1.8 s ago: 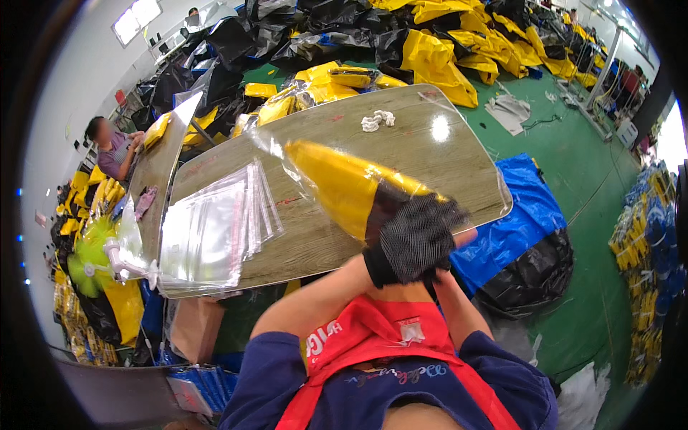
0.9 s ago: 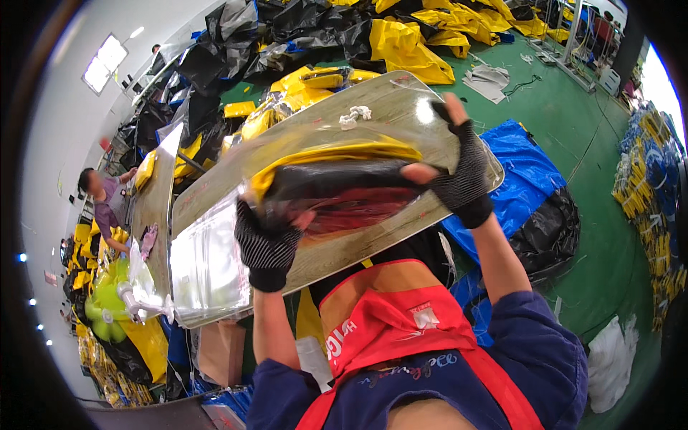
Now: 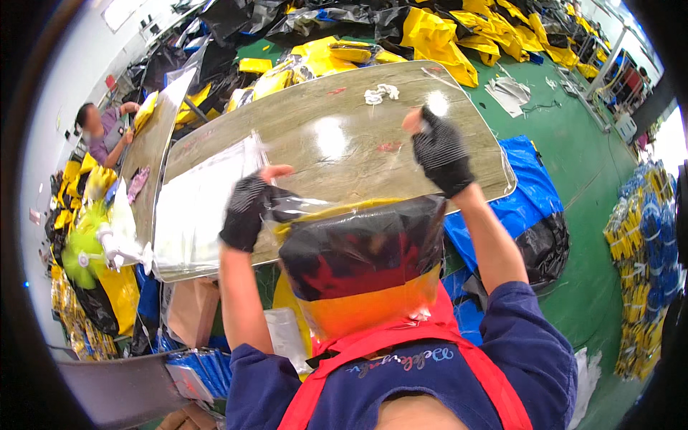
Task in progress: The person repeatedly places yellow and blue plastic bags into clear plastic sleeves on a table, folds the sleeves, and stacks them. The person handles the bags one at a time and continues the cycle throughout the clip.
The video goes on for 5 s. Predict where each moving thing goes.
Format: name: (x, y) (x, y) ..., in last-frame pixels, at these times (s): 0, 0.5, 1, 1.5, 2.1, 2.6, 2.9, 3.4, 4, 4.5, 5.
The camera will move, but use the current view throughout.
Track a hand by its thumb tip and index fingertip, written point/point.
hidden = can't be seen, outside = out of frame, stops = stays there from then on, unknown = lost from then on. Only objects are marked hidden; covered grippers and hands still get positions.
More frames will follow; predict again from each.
yellow and black folded bag in clear sleeve: (363, 263) (369, 274) (366, 269) (369, 270) (357, 263) (369, 272) (386, 265) (314, 40) hidden hidden hidden
blue and black plastic bag: (527, 210) (527, 210) (527, 210) (527, 210) (527, 210) (527, 210) (527, 210) (527, 210) (537, 185) (392, 203) (360, 204)
thin adhesive backing strip: hidden hidden (315, 164) (419, 116) (379, 173) (361, 188) (424, 192) hidden hidden hidden hidden
left hand: (268, 172)/(287, 171) (279, 182)/(297, 181) (279, 184)/(293, 182) (271, 185)/(286, 184) (277, 245)/(288, 244) (336, 221)/(331, 198) (308, 252)/(311, 242) (265, 106)/(277, 110) (332, 128)/(353, 140) (225, 160)/(217, 148) (207, 202)/(195, 198)
right hand: (413, 125)/(413, 123) (292, 185)/(291, 180) (330, 130)/(327, 128) (420, 45)/(416, 49) (409, 226)/(402, 215) (392, 203)/(397, 205) (439, 249)/(432, 252) (427, 234)/(435, 228) (467, 184)/(460, 161) (328, 336)/(307, 317) (488, 125)/(497, 105)

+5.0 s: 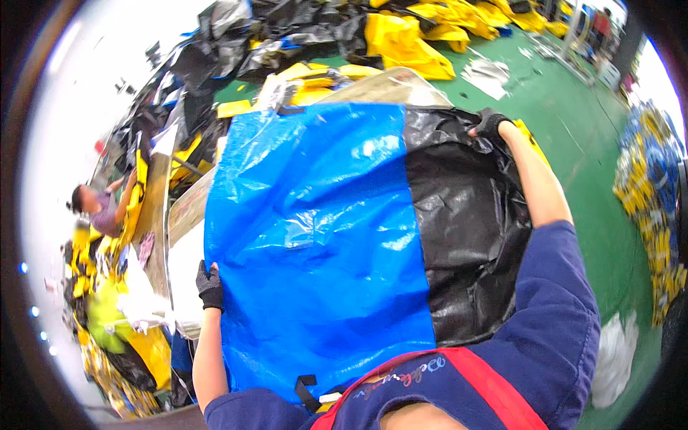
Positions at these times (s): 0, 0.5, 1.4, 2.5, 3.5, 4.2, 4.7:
blue and black plastic bag: (355, 236) (324, 229) (359, 237) (357, 236) (358, 234) (360, 224) (317, 253)
left hand: (213, 262)/(201, 259) (361, 217)/(351, 190) (194, 246)/(182, 232) (387, 260)/(392, 231) (319, 248)/(300, 224) (412, 192)/(390, 170) (341, 248)/(338, 227)
right hand: (465, 122)/(469, 98) (426, 128)/(417, 108) (460, 279)/(451, 248) (390, 204)/(402, 194) (385, 186)/(384, 175) (472, 144)/(478, 142) (369, 248)/(344, 236)

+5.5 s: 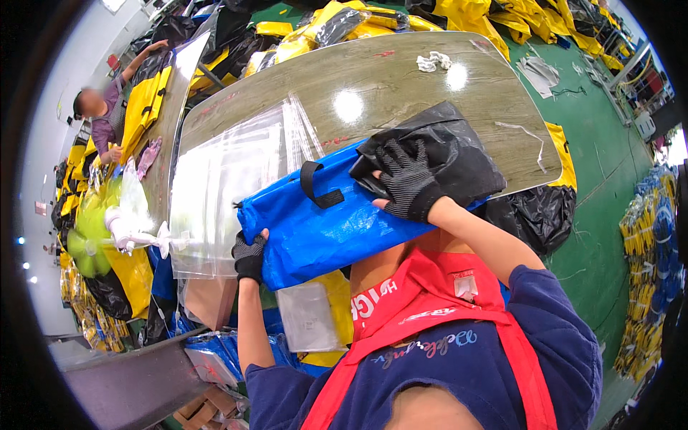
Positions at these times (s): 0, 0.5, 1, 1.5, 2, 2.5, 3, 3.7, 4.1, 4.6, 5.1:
blue and black plastic bag: (360, 199) (414, 169) (422, 181) (433, 204) (469, 144) (471, 155) (474, 143) (474, 142) (468, 163) (460, 192) (406, 238)
clear plastic sleeve: hidden hidden hidden hidden hidden (256, 185) (262, 183) (275, 165) (338, 168) (340, 172) (363, 144)
left hand: (263, 232)/(247, 230) (390, 141)/(368, 112) (449, 132)/(426, 104) (411, 159)/(412, 133) (433, 149)/(409, 154) (352, 109)/(356, 102) (293, 175)/(293, 161) (291, 146)/(294, 143) (366, 187)/(365, 161) (363, 182)/(364, 162) (365, 189)/(367, 168)
right hand: (374, 199)/(367, 163) (363, 192)/(359, 171) (466, 214)/(458, 201) (481, 222)/(472, 190) (504, 168)/(502, 152) (513, 176)/(512, 167) (515, 165)/(511, 160) (512, 162)/(507, 152) (516, 179)/(507, 166) (511, 190)/(501, 175) (459, 244)/(456, 220)

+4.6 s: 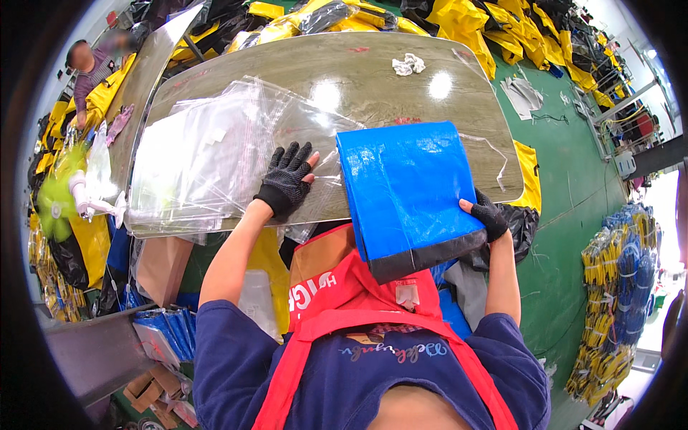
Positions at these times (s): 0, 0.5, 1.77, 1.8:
blue and black plastic bag: (409, 197) (342, 237) (337, 247) (337, 247)
clear plastic sleeve: (285, 161) (305, 136) (340, 134) (341, 135)
left hand: (310, 175)/(315, 155) (305, 182)/(312, 161) (279, 202)/(279, 190) (279, 202)/(279, 190)
right hand: (462, 202)/(456, 185) (397, 250)/(400, 225) (411, 183)/(407, 189) (410, 181)/(408, 188)

